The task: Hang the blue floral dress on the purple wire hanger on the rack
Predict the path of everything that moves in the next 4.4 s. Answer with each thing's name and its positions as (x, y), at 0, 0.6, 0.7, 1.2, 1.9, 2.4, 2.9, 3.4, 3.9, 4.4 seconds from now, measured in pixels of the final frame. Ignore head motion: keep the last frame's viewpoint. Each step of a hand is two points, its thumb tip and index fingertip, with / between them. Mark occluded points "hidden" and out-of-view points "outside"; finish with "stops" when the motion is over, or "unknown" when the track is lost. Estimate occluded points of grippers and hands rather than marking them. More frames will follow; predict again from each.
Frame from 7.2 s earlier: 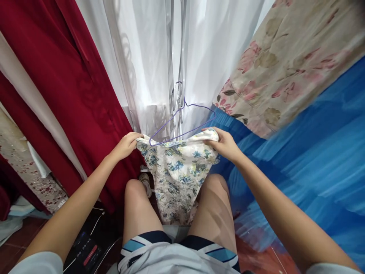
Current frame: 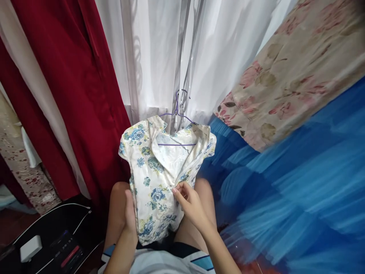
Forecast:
blue floral dress: (161, 179) (165, 177) (163, 176) (171, 170) (169, 164) (168, 162) (181, 174) (185, 213) (190, 196) (178, 171)
left hand: (144, 190)/(152, 183) (155, 195)/(150, 184) (149, 193)/(140, 183) (172, 200)/(172, 207) (172, 175)/(175, 167) (157, 116)/(158, 119) (159, 150)/(158, 154) (202, 181)/(205, 183) (171, 198)/(171, 198) (165, 168)/(165, 171)
right hand: (175, 189)/(176, 195) (178, 191)/(181, 200) (177, 193)/(179, 202) (174, 192)/(177, 204) (181, 137)/(182, 143) (175, 146)/(178, 152) (177, 186)/(180, 193) (184, 204)/(181, 191) (222, 177)/(221, 176) (192, 126)/(192, 126)

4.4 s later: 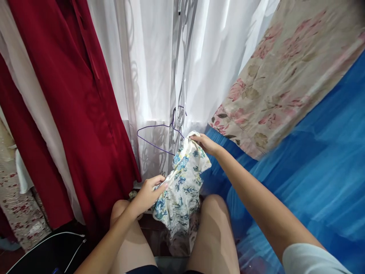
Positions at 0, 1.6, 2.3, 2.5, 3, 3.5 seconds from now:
blue floral dress: (181, 186) (175, 179) (176, 180) (163, 198) (118, 237) (179, 188)
purple wire hanger: (165, 138) (175, 133) (154, 133) (136, 144) (135, 186) (194, 142)
left hand: (168, 184)/(168, 188) (149, 140)/(151, 137) (142, 140)/(141, 142) (137, 141)/(136, 147) (171, 152)/(170, 164) unknown
right hand: (191, 139)/(190, 139) (211, 152)/(205, 156) (210, 135)/(201, 139) (188, 196)/(173, 180) (180, 187)/(188, 154) (218, 169)/(225, 148)

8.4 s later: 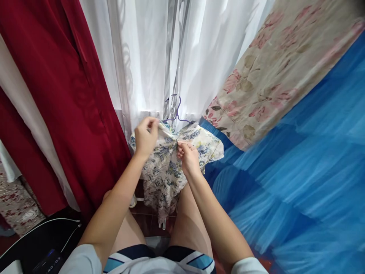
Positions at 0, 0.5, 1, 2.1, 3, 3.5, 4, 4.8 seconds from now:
blue floral dress: (170, 167) (181, 172) (183, 195) (171, 208) (169, 163) (168, 166) (168, 172) hidden
left hand: (157, 122)/(158, 123) (148, 158)/(147, 164) (182, 177)/(184, 179) (128, 182)/(136, 183) unknown
right hand: (179, 143)/(180, 146) (200, 161)/(200, 167) (185, 203)/(184, 190) (198, 191)/(197, 196) (208, 141)/(215, 144) unknown

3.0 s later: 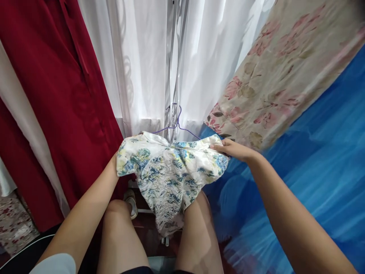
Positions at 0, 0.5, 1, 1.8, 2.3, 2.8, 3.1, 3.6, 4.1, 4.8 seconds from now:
blue floral dress: (171, 174) (171, 178) (170, 185) hidden hidden (157, 188) (157, 186) (169, 181) (169, 183) (170, 188)
purple wire hanger: (177, 133) (177, 133) (177, 133) hidden hidden (166, 145) stops

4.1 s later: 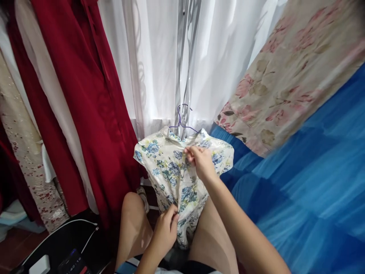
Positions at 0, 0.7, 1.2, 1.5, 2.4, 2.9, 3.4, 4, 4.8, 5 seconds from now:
blue floral dress: (180, 175) (181, 178) (178, 165) (185, 171) (187, 178) (190, 175) (191, 200) (195, 233) (179, 184) (175, 183)
left hand: (177, 216)/(180, 217) (181, 145)/(182, 145) (132, 139)/(134, 140) (145, 150)/(146, 151) (156, 146)/(145, 142) (146, 151)/(149, 150) (189, 182)/(192, 182) unknown
right hand: (187, 147)/(184, 153) (182, 147)/(181, 154) (186, 166)/(189, 173) (194, 174)/(198, 183) (196, 209)/(202, 219) (203, 205)/(206, 214) (190, 225)/(187, 212) (224, 208)/(197, 217) (206, 135)/(206, 136) (196, 138)/(194, 138)

